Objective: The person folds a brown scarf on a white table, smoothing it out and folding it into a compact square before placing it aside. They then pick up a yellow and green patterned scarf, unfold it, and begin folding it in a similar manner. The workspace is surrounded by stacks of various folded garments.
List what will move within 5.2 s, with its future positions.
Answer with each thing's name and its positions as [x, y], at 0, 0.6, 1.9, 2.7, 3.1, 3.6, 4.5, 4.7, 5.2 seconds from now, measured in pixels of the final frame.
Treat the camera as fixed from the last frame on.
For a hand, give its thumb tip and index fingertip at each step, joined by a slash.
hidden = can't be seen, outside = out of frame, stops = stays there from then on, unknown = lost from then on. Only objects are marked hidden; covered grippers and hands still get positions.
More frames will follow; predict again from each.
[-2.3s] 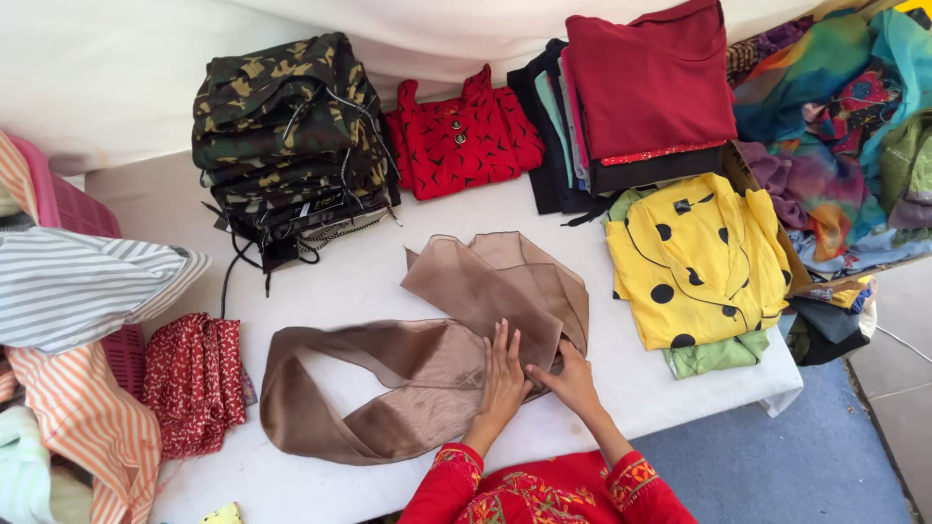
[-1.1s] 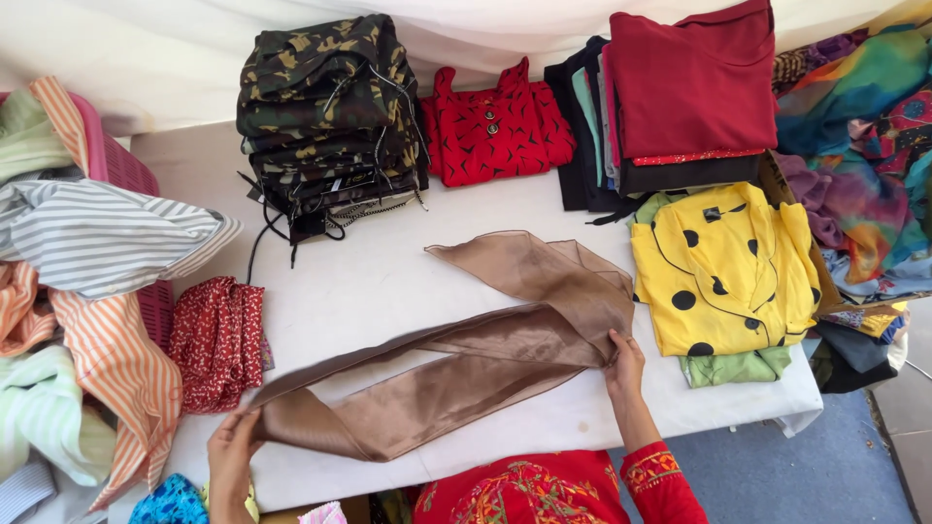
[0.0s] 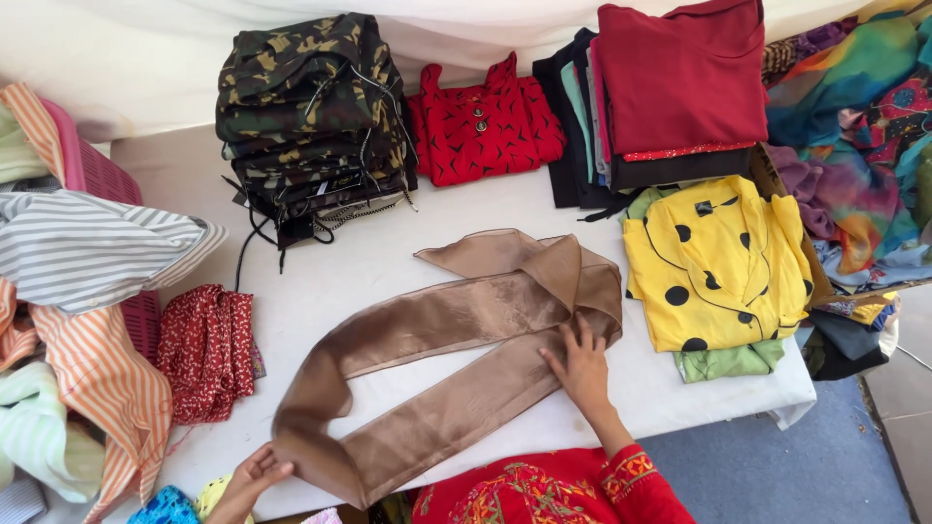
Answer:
brown satin scarf: [459, 320] [464, 378] [484, 374] [449, 373] [443, 375] [432, 371] [425, 368] stops
left hand: [282, 456]/[287, 440] [265, 458]/[275, 442] [281, 453]/[289, 449] [238, 456]/[204, 464] [225, 453]/[194, 463] [206, 456]/[174, 464] [347, 399]/[372, 367] [335, 411]/[354, 377] [297, 433]/[313, 393]
right hand: [542, 351]/[564, 324] [566, 289]/[566, 289] [644, 294]/[650, 293] [601, 324]/[604, 324] [619, 325]/[622, 322] [643, 317]/[663, 313] [651, 310]/[655, 315] stops

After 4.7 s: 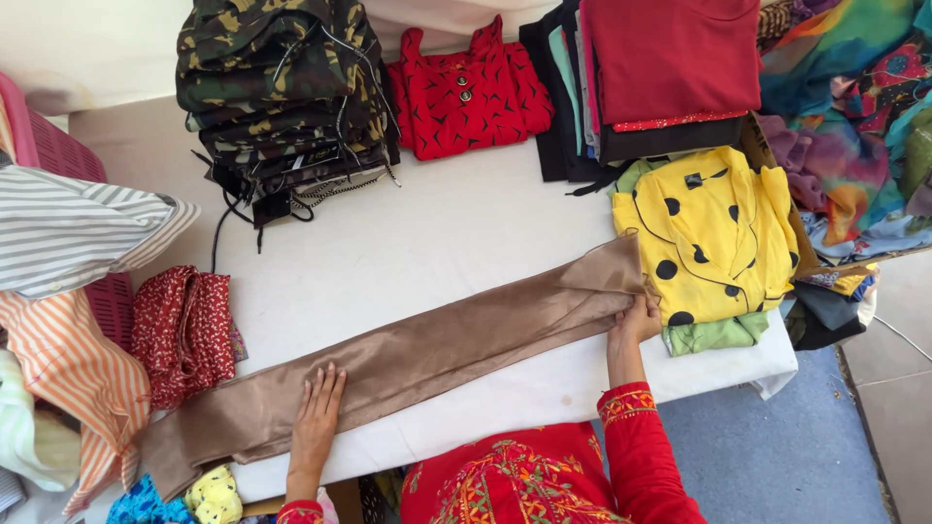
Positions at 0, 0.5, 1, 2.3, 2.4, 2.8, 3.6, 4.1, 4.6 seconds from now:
brown satin scarf: [411, 358] [413, 358] [417, 361] [404, 369] [408, 365] [398, 375] [397, 379] [404, 372] [464, 339]
left hand: [322, 403]/[340, 368] [284, 427]/[298, 386] [278, 441]/[297, 395] [511, 357]/[495, 298] [547, 359]/[533, 300] [557, 355]/[556, 310] [552, 365]/[548, 331] [544, 367]/[538, 325] [290, 412]/[300, 373]
right hand: [639, 290]/[643, 294] [641, 292]/[643, 294] [642, 307]/[663, 295] [651, 303]/[653, 303] [648, 303]/[650, 296] [599, 336]/[631, 337] [542, 326]/[567, 295] [596, 313]/[602, 289] [697, 282]/[686, 266]

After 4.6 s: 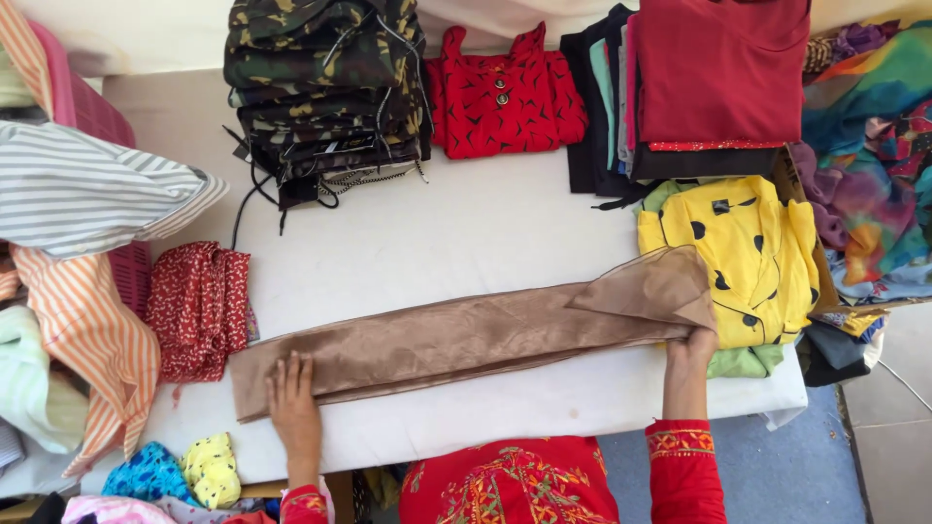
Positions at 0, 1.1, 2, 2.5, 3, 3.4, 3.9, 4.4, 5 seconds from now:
brown satin scarf: [473, 335] [470, 335] [469, 326] [458, 336] [447, 337] [450, 337] [440, 337] [438, 336] [433, 315]
left hand: [294, 389]/[308, 352] [238, 400]/[235, 390] [252, 377]/[234, 380] [240, 398]/[228, 398] [236, 395]/[215, 400] [424, 344]/[401, 312] [557, 290]/[531, 264] [551, 351]/[524, 310] [542, 329]/[518, 272]
right hand: [713, 301]/[703, 284] [702, 289]/[688, 275] [695, 289]/[684, 275] [670, 294]/[673, 282] [648, 306]/[647, 277] [650, 316]/[640, 283] [646, 325]/[636, 290] [646, 317]/[639, 280] [645, 319]/[630, 285]

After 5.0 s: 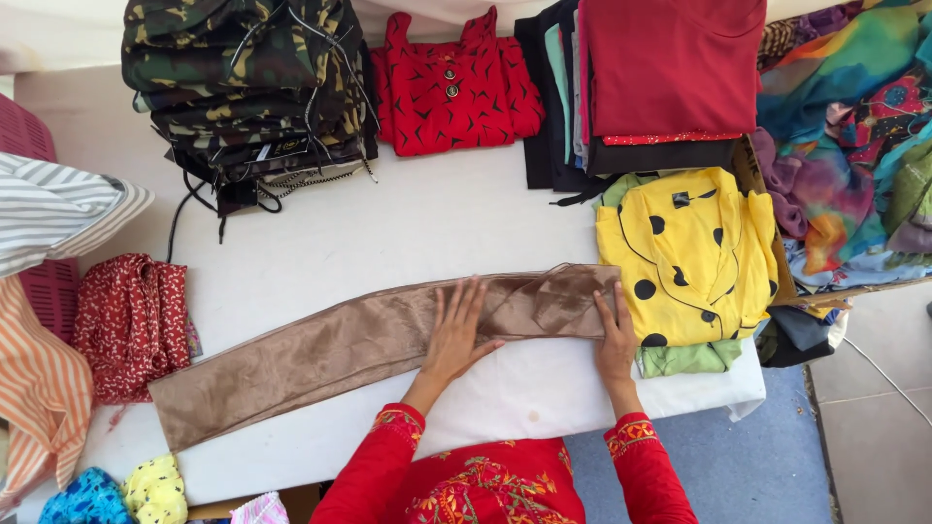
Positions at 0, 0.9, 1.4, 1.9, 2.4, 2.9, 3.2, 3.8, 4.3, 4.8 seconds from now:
brown satin scarf: [393, 332] [396, 340] [416, 345] [419, 351] [448, 346] [446, 342] [448, 345] [442, 341] [444, 328] [443, 322]
left hand: [507, 343]/[480, 283] [558, 350]/[553, 309] [401, 398]/[375, 368] [212, 431]/[174, 453] [341, 376]/[325, 366] [518, 363]/[501, 321] [546, 376]/[510, 328] [370, 371]/[378, 349] [388, 376]/[355, 340] [490, 374]/[485, 333]
right hand: [613, 325]/[597, 292] [601, 303]/[623, 286] [624, 289]/[643, 270] [627, 290]/[644, 273] [593, 304]/[608, 275] [520, 331]/[522, 299] [513, 332]/[521, 303] [506, 339]/[507, 303] [539, 326]/[544, 307] [545, 325]/[549, 312]

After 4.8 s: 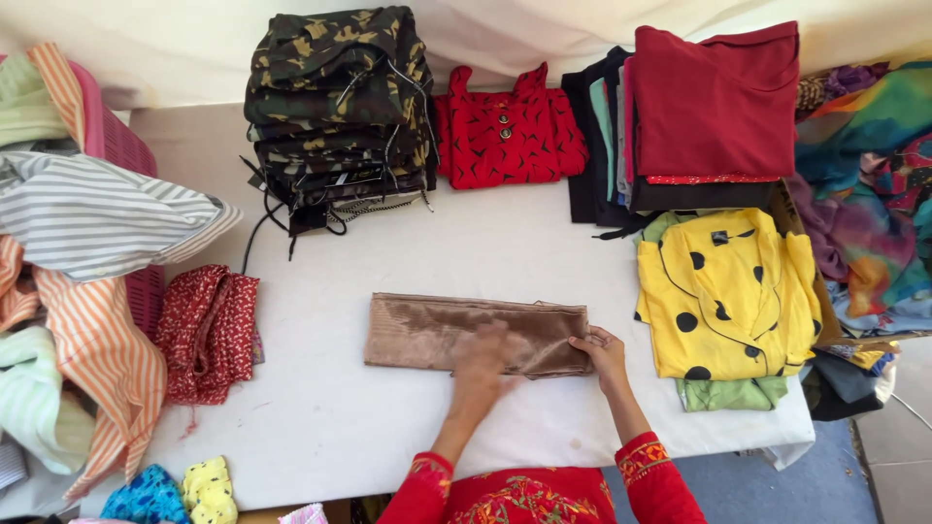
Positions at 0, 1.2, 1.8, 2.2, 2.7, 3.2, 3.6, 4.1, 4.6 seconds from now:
brown satin scarf: [475, 329] [485, 336] [468, 338] [466, 342] [459, 335] [451, 329] [460, 334] stops
left hand: [519, 380]/[516, 339] [559, 386]/[549, 337] [502, 363]/[511, 353] [488, 371]/[485, 356] [465, 361]/[448, 349] [502, 389]/[479, 351] [472, 327]/[466, 295] [465, 330]/[468, 293] [463, 327]/[467, 291]
right hand: [571, 339]/[575, 327] [585, 344]/[592, 328] [537, 355]/[553, 307] [515, 340]/[521, 345] [502, 344]/[510, 348] [487, 328]/[494, 311] [494, 351]/[508, 334] [502, 369]/[509, 362] [509, 365]/[513, 372]

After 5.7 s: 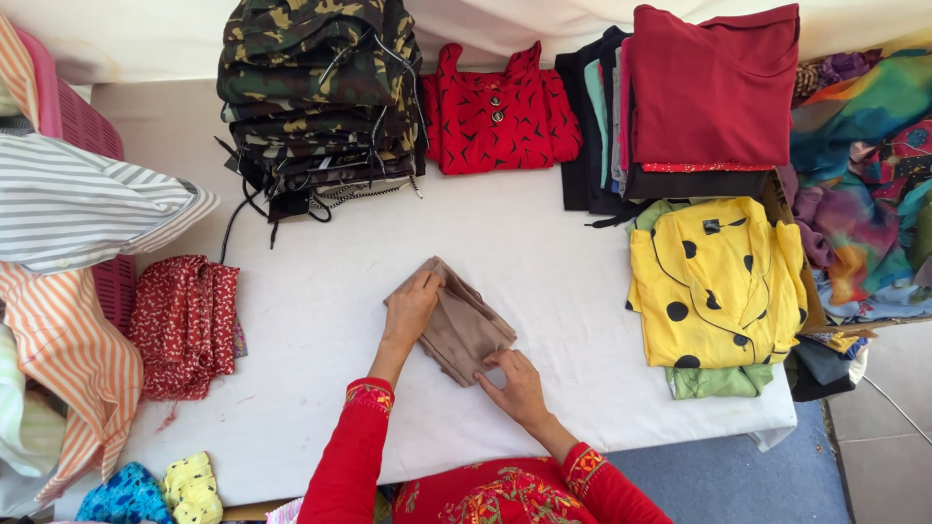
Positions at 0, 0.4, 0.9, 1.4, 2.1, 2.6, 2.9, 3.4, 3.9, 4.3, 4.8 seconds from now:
brown satin scarf: [454, 322] [456, 321] [455, 321] [441, 309] [438, 310] [438, 307] [459, 338] [458, 338] [458, 340] [460, 335] [457, 326]
left hand: [435, 291]/[439, 282] [432, 281]/[429, 275] [431, 281]/[430, 271] [487, 365]/[471, 352] [468, 371]/[476, 356] [475, 370]/[467, 350] [458, 395]/[465, 372] [457, 371]/[418, 337] [426, 369]/[413, 351] [413, 363]/[410, 333] [475, 357]/[458, 315]
right hand: [481, 371]/[487, 360] [488, 372]/[492, 371] [482, 374]/[481, 355] [483, 366]/[470, 338] [490, 352]/[473, 336] [486, 356]/[473, 342] [495, 393]/[484, 371] [482, 347]/[484, 344] [481, 338]/[480, 332] [482, 327]/[484, 324] [483, 327]/[494, 300]

